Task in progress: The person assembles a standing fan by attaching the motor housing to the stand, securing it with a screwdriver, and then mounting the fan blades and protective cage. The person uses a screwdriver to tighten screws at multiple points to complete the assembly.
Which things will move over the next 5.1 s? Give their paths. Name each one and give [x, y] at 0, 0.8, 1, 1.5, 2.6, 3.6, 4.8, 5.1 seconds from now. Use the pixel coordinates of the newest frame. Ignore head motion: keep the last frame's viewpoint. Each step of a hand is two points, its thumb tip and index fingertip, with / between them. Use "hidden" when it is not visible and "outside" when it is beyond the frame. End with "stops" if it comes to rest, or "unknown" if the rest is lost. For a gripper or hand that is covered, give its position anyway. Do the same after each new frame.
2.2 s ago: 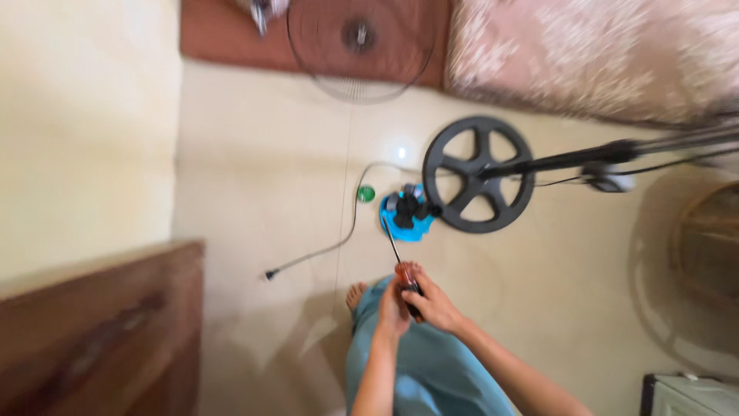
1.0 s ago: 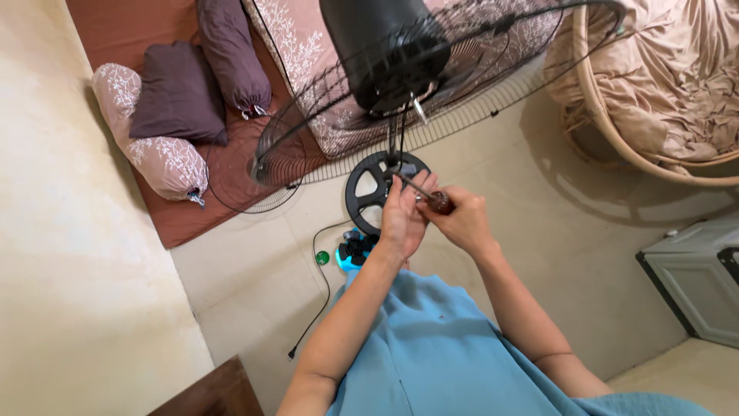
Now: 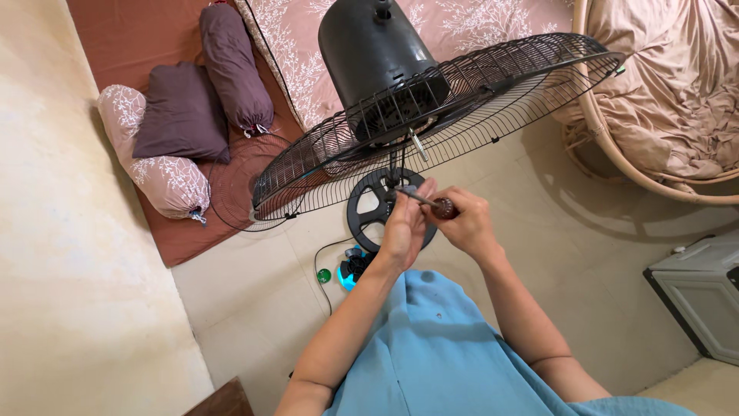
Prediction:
orange and black screwdriver: [433, 205] [461, 132] [444, 120] [450, 109] [443, 104] [432, 97] [447, 86] [447, 82]
black wire rear fan cage: [425, 125] [416, 122] [413, 120] [412, 109] [424, 101] [412, 95] [410, 86] [408, 86]
left hand: [399, 190]/[429, 182] [384, 134]/[391, 131] [389, 133]/[391, 128] [380, 111]/[398, 106] [367, 114]/[396, 108] [365, 109]/[395, 100] [368, 102]/[398, 95] [367, 97]/[398, 89]
right hand: [425, 207]/[433, 199] [436, 140]/[441, 133] [426, 126]/[431, 118] [426, 116]/[429, 108] [424, 113]/[427, 103] [417, 102]/[424, 95] [419, 94]/[425, 97] [418, 88]/[432, 89]

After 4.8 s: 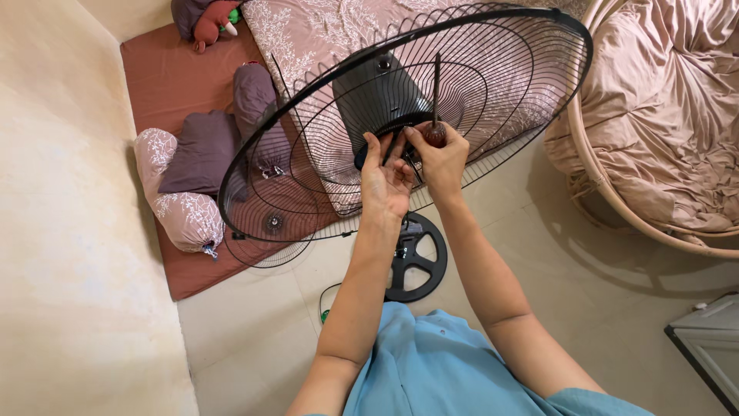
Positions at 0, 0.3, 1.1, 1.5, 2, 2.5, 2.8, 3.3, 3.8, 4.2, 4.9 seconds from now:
orange and black screwdriver: [435, 122] [435, 119] [423, 127] [452, 177] [445, 183] [441, 183] [440, 184] [434, 186] [426, 186] [430, 186] [439, 185]
black wire rear fan cage: [404, 122] [402, 122] [408, 128] [406, 124] [406, 128] [409, 130] [409, 131] [404, 129] [398, 127] [399, 130] [398, 138]
left hand: [365, 135]/[394, 130] [364, 130]/[394, 125] [387, 146]/[387, 132] [387, 146]/[387, 131] [368, 140]/[380, 134] [371, 143]/[379, 136] [371, 143]/[380, 137] [362, 145]/[375, 142] [359, 143]/[376, 139] [363, 143]/[379, 139] [370, 142]/[385, 143]
right hand: [410, 129]/[416, 132] [409, 124]/[423, 125] [406, 132]/[424, 128] [452, 199]/[466, 170] [451, 204]/[461, 178] [446, 205]/[455, 177] [445, 205]/[454, 178] [440, 206]/[450, 180] [428, 217]/[444, 183] [441, 213]/[455, 189] [460, 222]/[475, 200]

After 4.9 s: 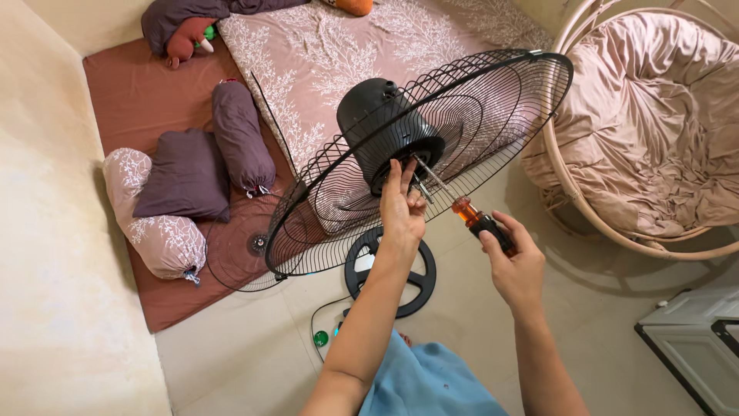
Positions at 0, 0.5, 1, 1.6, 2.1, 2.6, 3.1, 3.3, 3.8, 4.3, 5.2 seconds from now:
orange and black screwdriver: [458, 203] [454, 205] [456, 204] [457, 201] [467, 198] [472, 200] [473, 198] [475, 198] [475, 199] [472, 200] [474, 186]
black wire rear fan cage: [418, 159] [419, 158] [421, 155] [419, 153] [430, 153] [440, 148] [436, 147] [439, 148] [442, 149] [443, 145] [422, 152]
left hand: [390, 163]/[400, 163] [391, 162]/[399, 164] [393, 159]/[400, 164] [394, 161]/[399, 166] [389, 229]/[389, 234] [337, 237]/[338, 232] [319, 231]/[322, 228] [318, 229]/[320, 227] [337, 231]/[338, 228] [342, 231]/[344, 228] [336, 226]/[334, 214]
right hand: [480, 238]/[492, 217] [471, 240]/[487, 220] [469, 242]/[491, 222] [484, 228]/[494, 210] [503, 221]/[503, 211] [503, 224]/[505, 213] [503, 224]/[506, 213] [505, 224]/[508, 213] [506, 225]/[509, 214] [485, 237]/[509, 216] [491, 220]/[507, 200]

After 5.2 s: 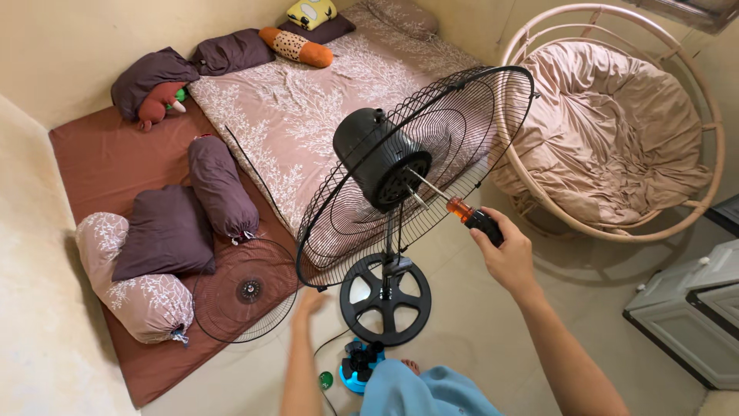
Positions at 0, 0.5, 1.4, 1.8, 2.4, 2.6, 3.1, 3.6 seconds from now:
orange and black screwdriver: [454, 205] [447, 227] [440, 216] [436, 214] [440, 212] [443, 208] [445, 208] [443, 217]
left hand: [333, 265]/[329, 255] [391, 161]/[387, 131] [395, 169]/[392, 148] [394, 169]/[391, 148] [391, 163]/[390, 142] [392, 163]/[390, 147] [389, 164]/[386, 148] [388, 168]/[383, 148]
right hand: [474, 232]/[485, 212] [458, 257]/[476, 235] [461, 233]/[468, 228] [454, 237]/[467, 219] [461, 233]/[471, 218] [469, 219]/[469, 217] [469, 218]/[470, 220] [459, 227]/[459, 225]

